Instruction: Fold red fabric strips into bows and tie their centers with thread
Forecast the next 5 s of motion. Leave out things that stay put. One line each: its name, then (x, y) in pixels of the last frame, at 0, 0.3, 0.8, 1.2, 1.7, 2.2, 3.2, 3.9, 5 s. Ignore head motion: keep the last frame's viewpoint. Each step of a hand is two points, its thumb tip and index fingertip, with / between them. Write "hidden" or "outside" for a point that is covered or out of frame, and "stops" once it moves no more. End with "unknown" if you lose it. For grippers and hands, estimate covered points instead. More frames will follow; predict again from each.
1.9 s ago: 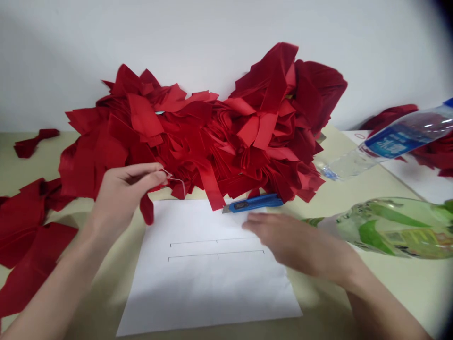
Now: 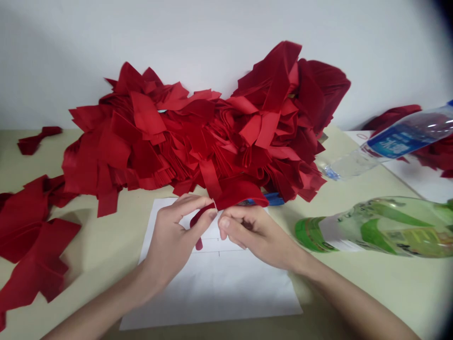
red fabric bow: (218, 203) (217, 205) (221, 207) (220, 207) (217, 200) (241, 253) (213, 227) (221, 240) (214, 214)
thin white thread: (216, 208) (213, 210) (214, 213) (216, 213) (214, 207) (229, 245) hidden (217, 234) (214, 220)
left hand: (212, 211)/(218, 217) (210, 212)/(218, 213) (216, 214)/(223, 223) (216, 215)/(222, 213) (212, 202)/(213, 217) (229, 245)/(233, 252) (213, 225)/(211, 236) (215, 239)/(218, 244) (214, 217)/(215, 221)
right hand: (218, 222)/(225, 243) (216, 216)/(224, 239) (221, 212)/(224, 240) (223, 210)/(224, 239) (225, 211)/(228, 234) (229, 222)/(233, 234) (219, 223)/(222, 235) (219, 223)/(222, 233) (221, 234)/(228, 248)

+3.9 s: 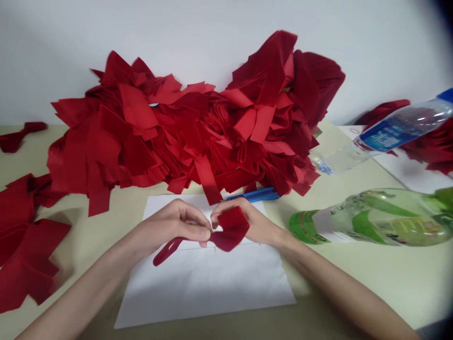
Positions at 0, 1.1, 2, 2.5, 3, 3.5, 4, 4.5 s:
red fabric bow: (216, 235) (209, 210) (225, 241) (210, 206) (217, 246) (200, 275) (199, 262) (150, 266)
thin white thread: (212, 230) (209, 216) (221, 242) (213, 209) (213, 245) (225, 225) (244, 199) (150, 258)
left hand: (209, 234)/(212, 240) (209, 213)/(210, 217) (217, 238)/(219, 245) (209, 212)/(210, 217) (207, 237)/(209, 242) (190, 247)/(194, 250) (190, 237)/(194, 242) (149, 242)/(153, 247)
right hand: (214, 219)/(217, 228) (216, 229)/(223, 243) (220, 216)/(224, 228) (225, 213)/(230, 227) (236, 215)/(239, 227) (255, 198)/(257, 211) (268, 185)/(268, 198) (273, 197)/(272, 212)

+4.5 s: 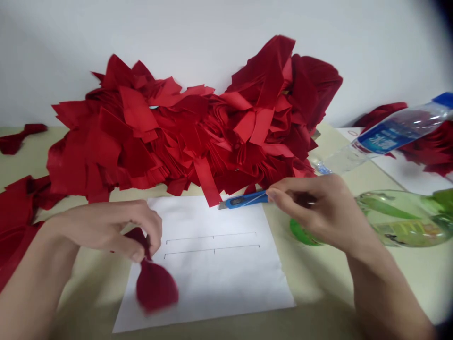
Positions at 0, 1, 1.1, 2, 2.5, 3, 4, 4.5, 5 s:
red fabric bow: (150, 269) (180, 185) (185, 187) (209, 223) (209, 226) (208, 229) (216, 231) (216, 231) (224, 228)
thin white thread: (149, 261) (239, 262) (239, 263) (226, 229) (226, 243) (224, 244) (225, 240) (225, 240) (227, 248)
left hand: (149, 245)/(153, 249) (176, 183)/(177, 189) (181, 187)/(180, 198) (216, 217)/(223, 223) (215, 216)/(220, 221) (215, 219)/(218, 222) (223, 222)/(225, 230) (222, 222)/(223, 231) (221, 233)/(224, 235)
right hand: (272, 200)/(272, 215) (296, 220)/(251, 190) (292, 219)/(255, 189) (239, 236)/(238, 247) (236, 247)/(231, 249) (235, 251)/(228, 250) (228, 239)/(226, 235) (229, 240)/(226, 240) (232, 247)/(229, 256)

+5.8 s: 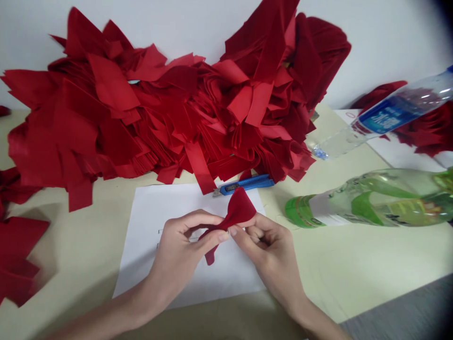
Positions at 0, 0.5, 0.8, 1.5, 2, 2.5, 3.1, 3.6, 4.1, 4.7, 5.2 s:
red fabric bow: (228, 221) (227, 225) (226, 227) (224, 234) (221, 230) (220, 234) (232, 267) (217, 231) (216, 231) (217, 234) (215, 231)
thin white thread: (228, 230) (231, 231) (227, 230) (224, 231) (224, 225) (228, 232) (227, 252) (220, 241) (230, 231) (222, 234) (223, 230)
left hand: (228, 229)/(227, 226) (235, 238)/(231, 225) (232, 235)/(228, 227) (223, 227)/(226, 239) (222, 219)/(225, 226) (223, 219)/(227, 238) (230, 258)/(233, 274) (219, 215)/(223, 229) (221, 218)/(224, 230) (223, 221)/(229, 225) (220, 217)/(225, 227)
right hand: (233, 224)/(237, 237) (235, 223)/(236, 238) (232, 228)/(236, 243) (233, 230)/(236, 244) (230, 228)/(230, 238) (235, 235)/(234, 242) (227, 244)/(232, 249) (236, 238)/(234, 246) (238, 231)/(237, 237) (215, 243)/(224, 242) (229, 230)/(227, 238)

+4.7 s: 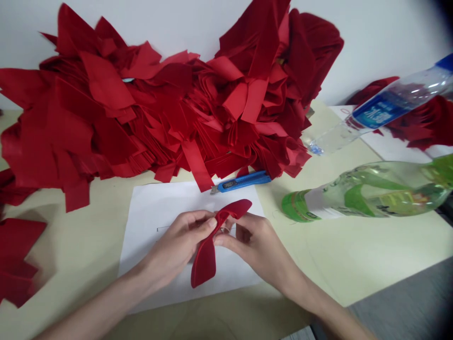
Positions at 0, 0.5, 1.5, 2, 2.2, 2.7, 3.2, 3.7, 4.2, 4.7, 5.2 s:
red fabric bow: (215, 230) (213, 227) (222, 218) (219, 219) (219, 219) (219, 219) (219, 221) (219, 224) stops
left hand: (221, 217)/(227, 221) (218, 213)/(223, 223) (220, 220)/(224, 217) (219, 224)/(224, 221) (218, 222)/(222, 221) (216, 223)/(219, 221) (219, 225)/(221, 224) (229, 243)/(224, 230) (215, 221)/(221, 220) (220, 226)/(223, 224) (213, 218)/(215, 232)
right hand: (213, 238)/(222, 237) (226, 225)/(225, 233) (223, 218)/(229, 230) (222, 216)/(226, 227) (222, 215)/(227, 227) (223, 217)/(227, 232) (224, 220)/(227, 232) (223, 221)/(228, 235) stops

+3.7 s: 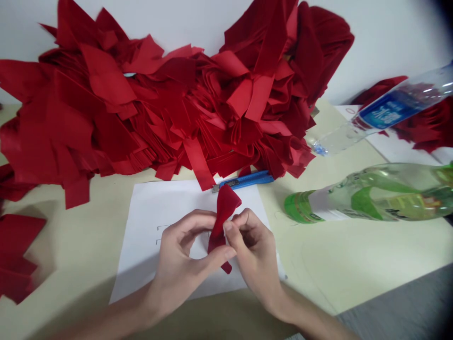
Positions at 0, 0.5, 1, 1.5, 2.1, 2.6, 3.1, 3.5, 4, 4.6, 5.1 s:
red fabric bow: (221, 225) (221, 226) (221, 227) (219, 228) (217, 225) (216, 220) (225, 265) (209, 242) (211, 234) (228, 276) (230, 226)
thin white thread: (225, 231) (221, 225) (219, 226) (219, 226) (217, 224) (221, 224) (224, 248) (216, 237) (221, 230) (226, 271) (223, 233)
left hand: (232, 244)/(226, 230) (218, 221)/(224, 221) (222, 227)/(225, 224) (215, 218)/(216, 232) (216, 217)/(222, 219) (215, 209)/(226, 215) (224, 254)/(221, 270) (219, 228)/(221, 242) (218, 221)/(216, 233) (231, 265)/(231, 278) (211, 238)/(221, 239)
right hand: (225, 222)/(231, 236) (225, 221)/(230, 236) (226, 221)/(231, 236) (225, 222)/(230, 237) (222, 224)/(226, 235) (229, 232)/(232, 241) (223, 247)/(227, 254) (220, 237)/(218, 245) (225, 233)/(225, 242) (225, 245)/(228, 250) (228, 244)/(226, 250)

